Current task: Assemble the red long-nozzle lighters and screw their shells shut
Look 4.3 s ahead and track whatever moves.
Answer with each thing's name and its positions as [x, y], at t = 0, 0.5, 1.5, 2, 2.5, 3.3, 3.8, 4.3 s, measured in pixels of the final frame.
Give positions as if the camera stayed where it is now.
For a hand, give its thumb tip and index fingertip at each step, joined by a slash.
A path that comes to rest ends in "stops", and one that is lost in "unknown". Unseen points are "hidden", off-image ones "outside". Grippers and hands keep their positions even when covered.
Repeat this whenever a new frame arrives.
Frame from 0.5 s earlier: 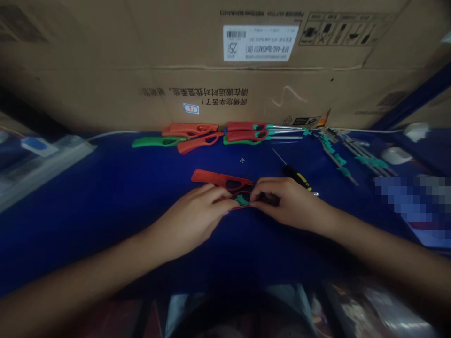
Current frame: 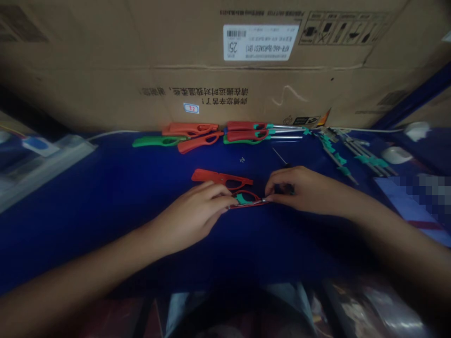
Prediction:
red lighter shell half: [221, 178] [221, 178] [221, 178] [225, 181] [228, 179] [219, 166] [233, 192] [235, 189]
left hand: [226, 208]/[240, 206] [226, 207]/[238, 205] [224, 208]/[241, 207] [205, 187]/[224, 183] [210, 182]/[217, 178] [218, 183]/[206, 189] [231, 204]/[226, 200] [234, 203]/[222, 201]

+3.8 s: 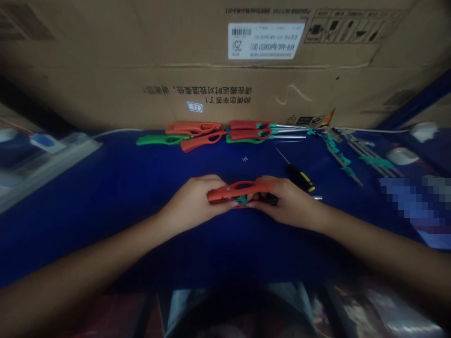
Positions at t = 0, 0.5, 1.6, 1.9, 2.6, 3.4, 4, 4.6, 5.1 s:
red lighter shell half: [236, 191] [238, 187] [237, 187] [235, 192] [232, 192] [233, 199] [233, 200] [233, 200] [236, 195]
left hand: [234, 203]/[228, 199] [236, 202]/[225, 200] [235, 200]/[230, 188] [231, 206]/[229, 189] [233, 199]/[233, 191] [225, 209]/[225, 202] [224, 211]/[226, 201] [222, 212]/[224, 202] [216, 204]/[223, 197]
right hand: [251, 203]/[246, 203] [253, 203]/[248, 202] [261, 189]/[257, 175] [261, 194]/[259, 188] [258, 197]/[260, 192] [262, 203]/[265, 199] [262, 204]/[265, 202] [262, 204]/[266, 202] [262, 200]/[265, 197]

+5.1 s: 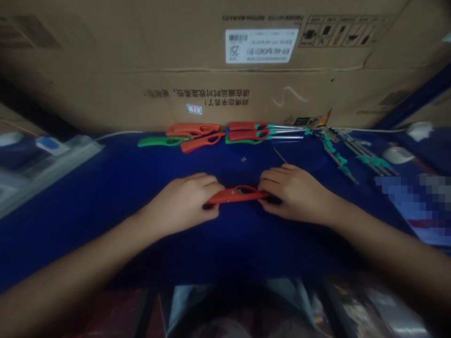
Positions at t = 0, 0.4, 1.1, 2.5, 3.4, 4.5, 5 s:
red long-nozzle lighter body: [247, 196] [248, 187] [249, 186] [247, 198] [247, 191] [237, 167] [241, 172]
red lighter shell half: [235, 194] [234, 186] [236, 186] [234, 198] [233, 192] [219, 170] [222, 175]
left hand: [215, 203]/[222, 196] [223, 193]/[226, 186] [224, 192]/[227, 186] [232, 206]/[232, 192] [229, 200]/[230, 192] [212, 180]/[213, 169] [213, 185]/[215, 173]
right hand: [260, 199]/[264, 196] [261, 190]/[266, 188] [260, 188]/[263, 183] [253, 208]/[241, 188] [255, 196]/[250, 183] [276, 168]/[273, 160] [273, 172]/[271, 169]

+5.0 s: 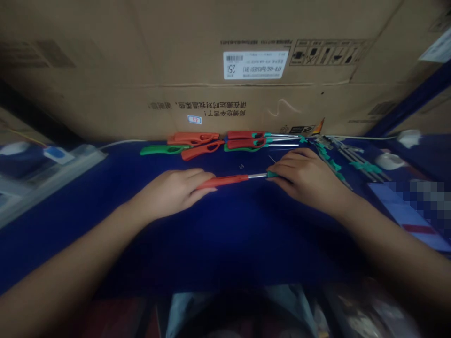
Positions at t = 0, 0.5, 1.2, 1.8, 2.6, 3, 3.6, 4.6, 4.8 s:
red long-nozzle lighter body: [239, 178] [243, 194] [242, 199] [249, 199] [248, 196] [250, 196] [265, 197] stops
red lighter shell half: [221, 181] [226, 197] [228, 202] [233, 199] [231, 197] [232, 197] [249, 200] stops
black and yellow screwdriver: [273, 161] [273, 161] [273, 161] [273, 161] [277, 168] [274, 169] [282, 159] [273, 172] [273, 172]
tiny metal screw: hidden hidden hidden hidden [241, 166] [241, 166] [234, 170] [232, 195] [232, 195]
left hand: [213, 191]/[214, 179] [226, 206]/[222, 205] [228, 208]/[228, 199] [220, 203]/[224, 193] [217, 201]/[223, 195] [217, 201]/[224, 194] [230, 211]/[236, 197] [232, 199]/[234, 200] [234, 201]/[235, 198]
right hand: [270, 178]/[268, 176] [257, 194]/[253, 187] [255, 200]/[252, 198] [268, 196]/[265, 194] [276, 173]/[273, 169] [273, 174]/[269, 170] [288, 151]/[282, 158] [278, 158]/[274, 171] [276, 159]/[273, 172]

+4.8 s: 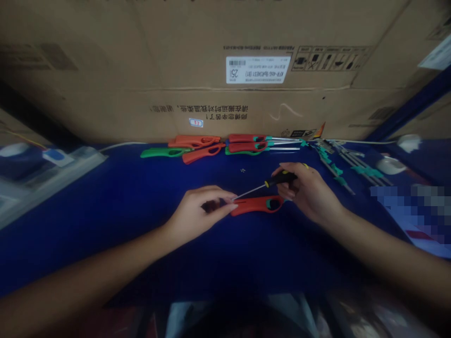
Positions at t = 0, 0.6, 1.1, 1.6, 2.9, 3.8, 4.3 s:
red long-nozzle lighter body: [269, 204] [269, 204] [267, 206] [252, 208] [273, 202] [264, 205] [260, 205]
black and yellow screwdriver: [278, 179] [278, 181] [282, 192] [251, 185] [263, 185] [266, 173] [258, 179]
tiny metal screw: [234, 199] [233, 200] [235, 208] hidden hidden hidden hidden
left hand: [235, 206]/[237, 202] [234, 204]/[235, 206] [236, 212]/[239, 212] [240, 226]/[241, 226] [242, 231]/[241, 223] [237, 219]/[240, 196] [235, 217]/[241, 200]
right hand: [279, 163]/[275, 177] [280, 165]/[277, 177] [275, 190]/[286, 178] [243, 198]/[237, 158] [253, 199]/[268, 151] [254, 187]/[278, 138] [249, 192]/[268, 147]

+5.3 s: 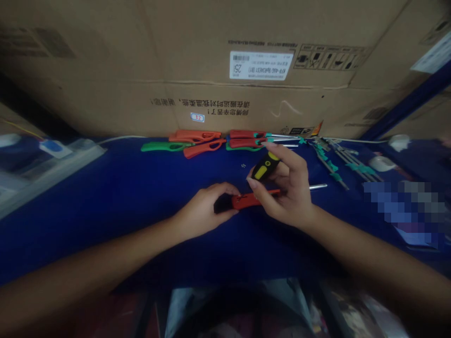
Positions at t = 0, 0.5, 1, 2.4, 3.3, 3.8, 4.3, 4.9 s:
red long-nozzle lighter body: [258, 199] [258, 199] [257, 199] [266, 205] [263, 205] [261, 205] [264, 205] [267, 204]
black and yellow screwdriver: [261, 171] [260, 172] [258, 173] [267, 179] [263, 186] [259, 183] [260, 181] [263, 184]
left hand: [236, 209]/[239, 196] [236, 209]/[239, 197] [235, 210]/[239, 198] [241, 220]/[247, 203] [242, 220]/[249, 206] stops
right hand: [251, 188]/[270, 146] [250, 189]/[270, 149] [249, 189]/[266, 150] [255, 183]/[258, 159] [262, 190]/[250, 163] [262, 190]/[244, 162] [261, 187]/[248, 154] [266, 183]/[254, 161]

